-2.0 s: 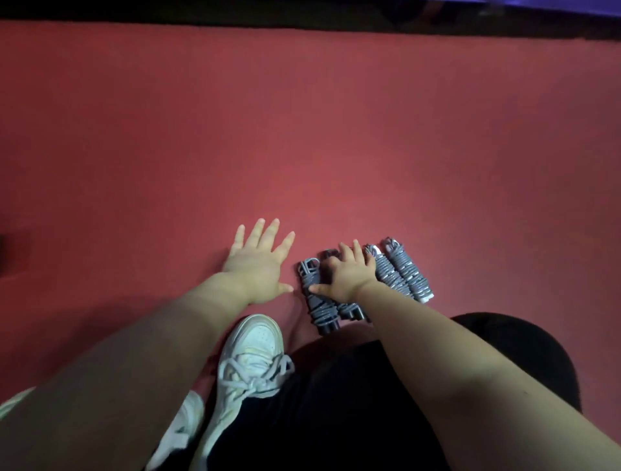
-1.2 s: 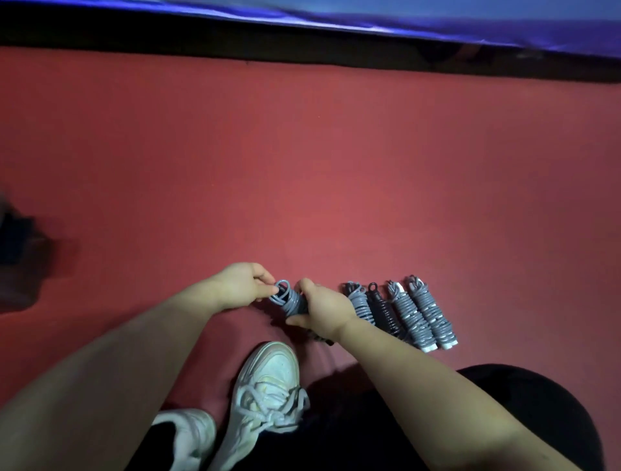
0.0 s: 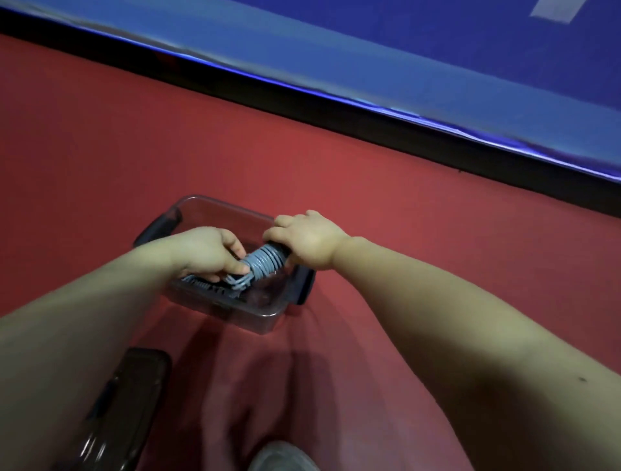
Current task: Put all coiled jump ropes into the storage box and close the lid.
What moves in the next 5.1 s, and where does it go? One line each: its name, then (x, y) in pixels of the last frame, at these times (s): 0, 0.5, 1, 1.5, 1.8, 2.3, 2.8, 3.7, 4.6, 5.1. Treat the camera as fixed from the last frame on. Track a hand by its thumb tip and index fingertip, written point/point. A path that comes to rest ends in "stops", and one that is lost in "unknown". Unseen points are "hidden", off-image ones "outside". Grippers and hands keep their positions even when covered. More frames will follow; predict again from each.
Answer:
gray coiled jump rope with black handles: (261, 263) (266, 292) stops
gray coiled jump rope with black handles: outside outside outside outside outside outside outside (226, 245) (231, 254) (231, 254)
left hand: (247, 273)/(245, 263) (239, 297)/(241, 293) (252, 268)/(240, 214) (464, 385)/(444, 297) outside/(565, 403) outside/(526, 430) (526, 469)/(521, 390) (217, 252)/(213, 229) (257, 266)/(252, 183) (487, 392)/(495, 285)
right hand: (281, 261)/(259, 232) (257, 279)/(258, 278) (279, 269)/(258, 234) (516, 407)/(523, 329) outside outside outside/(544, 458) (236, 255)/(236, 234) (268, 276)/(265, 204) (540, 408)/(556, 309)

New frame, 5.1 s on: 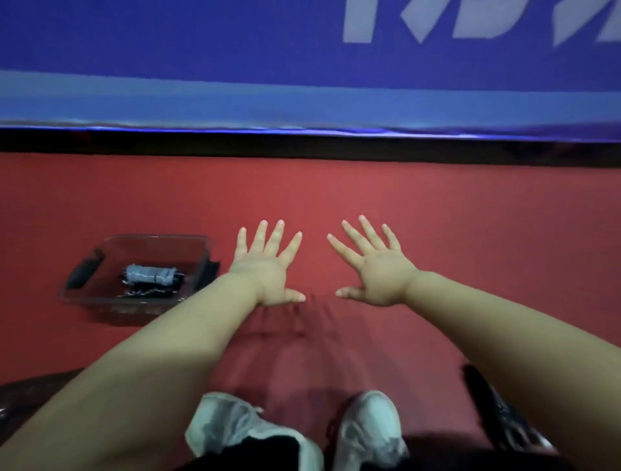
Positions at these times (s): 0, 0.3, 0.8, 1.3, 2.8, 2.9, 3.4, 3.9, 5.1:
black coiled jump rope: (486, 405) (486, 405) (487, 395) (432, 362) (129, 258) (129, 267) (137, 286) (147, 293) (147, 293)
left hand: (307, 293)/(298, 227) (410, 336)/(399, 273) (434, 374)/(417, 318) (409, 359)/(400, 311) (124, 270)/(128, 246) (122, 278)/(128, 255) (123, 290)/(131, 280) (173, 260)/(159, 215) (436, 359)/(430, 314)
right hand: (332, 289)/(328, 229) (445, 334)/(460, 291) (475, 398)/(500, 375) (430, 383)/(431, 350) (134, 274)/(144, 250) (132, 282)/(143, 259) (141, 285)/(151, 272) (181, 245)/(196, 207) (525, 401)/(534, 392)

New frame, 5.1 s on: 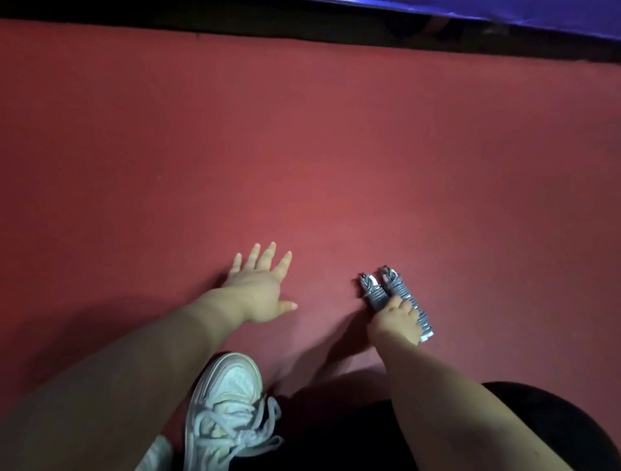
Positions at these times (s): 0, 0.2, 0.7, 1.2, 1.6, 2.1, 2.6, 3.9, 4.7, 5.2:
gray coiled jump rope with white handles: (379, 299) (374, 299) (213, 266) outside outside outside hidden hidden outside outside
gray coiled jump rope with white handles: (407, 299) (407, 299) (407, 299) hidden hidden hidden hidden (404, 304) (273, 219) outside
left hand: (296, 300)/(290, 246) (283, 298)/(276, 249) (194, 256)/(204, 202) outside outside outside outside (340, 277)/(336, 216) (252, 249)/(236, 224) outside
right hand: (385, 310)/(393, 298) (379, 309)/(389, 297) (228, 288)/(229, 259) outside outside outside outside (383, 298)/(414, 264) (253, 223)/(260, 225) outside

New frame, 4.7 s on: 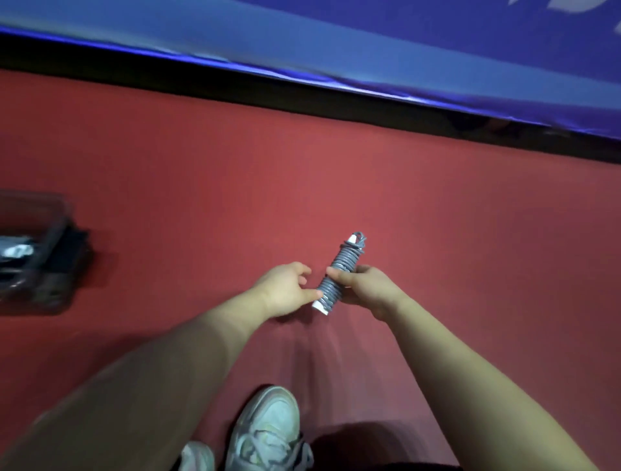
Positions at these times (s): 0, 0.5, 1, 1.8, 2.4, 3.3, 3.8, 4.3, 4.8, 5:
gray coiled jump rope with white handles: (340, 273) (35, 209) (15, 245) outside (13, 261) (13, 261) (13, 261) hidden hidden hidden
left hand: (321, 295)/(309, 271) (27, 240)/(30, 213) (12, 271)/outside outside outside outside outside outside outside outside
right hand: (325, 273)/(328, 276) (68, 187)/(95, 157) (21, 207)/(19, 199) outside outside outside outside outside (30, 219)/(66, 219) (33, 234)/(77, 215)

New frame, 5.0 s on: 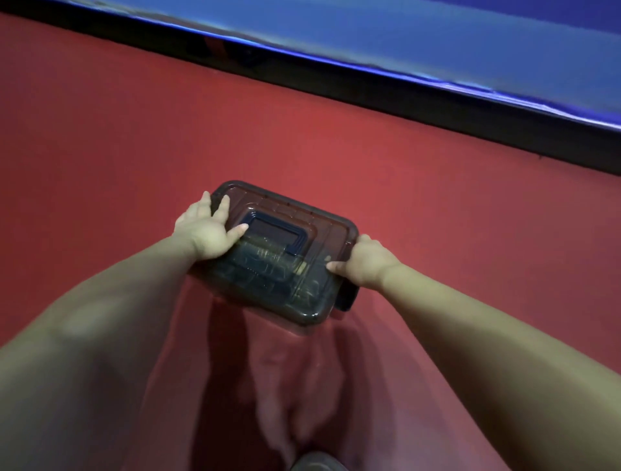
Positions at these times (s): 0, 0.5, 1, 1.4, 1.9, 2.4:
translucent dark box lid with handle: (271, 251) (264, 251) (260, 252) stops
left hand: (245, 222)/(224, 194) (287, 224)/(281, 191) (303, 255)/(310, 231) (300, 258)/(306, 231) (224, 239)/(165, 210) (209, 238)/(191, 225)
right hand: (326, 261)/(353, 246) (331, 261)/(381, 250) (322, 282)/(336, 277) (325, 279)/(352, 265) (220, 243)/(222, 209) (222, 247)/(223, 216)

